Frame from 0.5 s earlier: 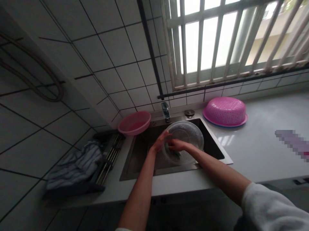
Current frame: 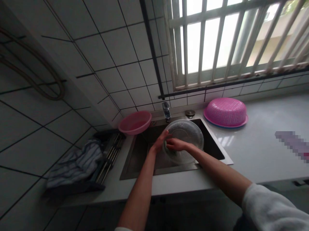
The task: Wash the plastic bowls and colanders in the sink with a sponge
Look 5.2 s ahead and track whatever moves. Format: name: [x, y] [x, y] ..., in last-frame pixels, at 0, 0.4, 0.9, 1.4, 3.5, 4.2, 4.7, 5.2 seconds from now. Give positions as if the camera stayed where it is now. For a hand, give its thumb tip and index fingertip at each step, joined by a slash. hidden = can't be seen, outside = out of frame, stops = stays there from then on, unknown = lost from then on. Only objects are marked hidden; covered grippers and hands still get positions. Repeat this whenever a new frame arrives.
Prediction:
green cleaning cloth: [167, 145] [174, 133] [172, 136] [168, 142] [167, 148] [169, 142] [168, 145] [171, 146]
right hand: [167, 147]/[167, 147] [172, 128]/[172, 131] [170, 131]/[170, 134] [167, 136]/[169, 138] [165, 147]/[168, 148] [167, 136]/[169, 139] [165, 144]/[168, 146] [168, 146]/[171, 149]

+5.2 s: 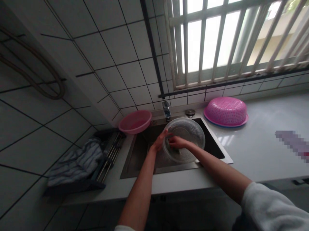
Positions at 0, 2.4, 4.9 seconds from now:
green cleaning cloth: [171, 145] [169, 139] [174, 131]
right hand: [168, 145]/[171, 148] [169, 134]/[170, 136] [174, 133]/[172, 131]

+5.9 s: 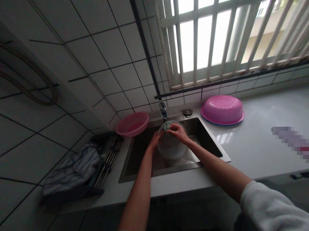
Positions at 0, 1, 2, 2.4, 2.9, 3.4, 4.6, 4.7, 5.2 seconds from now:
clear plastic bowl: [175, 143] [169, 147] [171, 145] [171, 139] [172, 145] [172, 142] [173, 146] [172, 145] [172, 144]
green cleaning cloth: [167, 127] [165, 135] [168, 130] [181, 126] [179, 129] stops
right hand: [168, 131]/[169, 129] [172, 134]/[168, 133] [176, 131]/[170, 127] [181, 125]/[178, 122] [179, 129]/[175, 126] [180, 129]/[176, 125] [178, 130]/[174, 127] [180, 129]/[176, 126] [180, 129]/[176, 125]

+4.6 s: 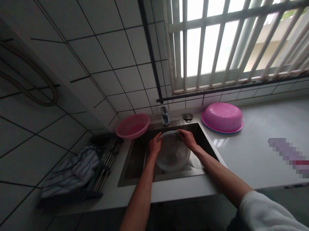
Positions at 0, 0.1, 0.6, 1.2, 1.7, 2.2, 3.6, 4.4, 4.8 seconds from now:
green cleaning cloth: [178, 134] [180, 134] [180, 134] [181, 133] [184, 133] [179, 135] [171, 136] [180, 133] [174, 135]
right hand: [178, 135]/[175, 131] [180, 134]/[177, 131] [181, 134]/[177, 130] [182, 133]/[178, 129] [183, 132]/[180, 128] [179, 135]/[176, 131] [176, 138]/[171, 134] [180, 134]/[177, 130] [177, 136]/[173, 132]

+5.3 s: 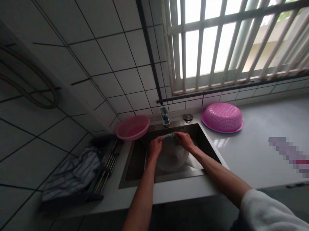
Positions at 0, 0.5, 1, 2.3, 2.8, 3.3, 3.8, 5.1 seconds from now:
clear plastic bowl: [172, 152] [172, 150] [170, 145] [173, 151] [173, 151] [169, 141] [174, 150] [171, 150]
green cleaning cloth: [173, 136] [178, 134] [182, 134] [170, 136] [169, 135] [181, 133] [174, 133] [185, 130]
left hand: [162, 139]/[164, 136] [160, 138]/[161, 136] [157, 137]/[158, 134] [164, 139]/[165, 135] [163, 139]/[166, 135] [158, 138]/[152, 130] [163, 137]/[165, 134] [166, 145]/[170, 143]
right hand: [176, 137]/[172, 133] [178, 136]/[175, 132] [180, 134]/[178, 130] [174, 138]/[169, 135] [175, 137]/[170, 133] [182, 131]/[179, 127] [178, 135]/[173, 131] [188, 125]/[181, 128]

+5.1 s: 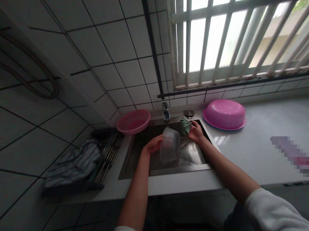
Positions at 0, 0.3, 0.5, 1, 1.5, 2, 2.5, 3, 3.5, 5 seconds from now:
green cleaning cloth: [185, 126] [186, 128] [186, 126] [173, 131] [173, 133] [172, 133] [172, 131] [171, 132] stops
left hand: [166, 140]/[169, 138] [168, 140]/[170, 139] [166, 133]/[169, 137] [163, 129]/[167, 136] [162, 129]/[166, 136] [168, 134]/[169, 136] [167, 132]/[169, 135] [166, 130]/[169, 137] [165, 130]/[169, 136] [164, 132]/[165, 134]
right hand: [189, 121]/[182, 124] [189, 122]/[184, 125] [186, 127]/[183, 124] [171, 140]/[166, 135] [166, 147]/[161, 145] [175, 132]/[171, 131] [175, 134]/[172, 130] [173, 136]/[170, 131] [172, 138]/[168, 132] [171, 138]/[168, 132]

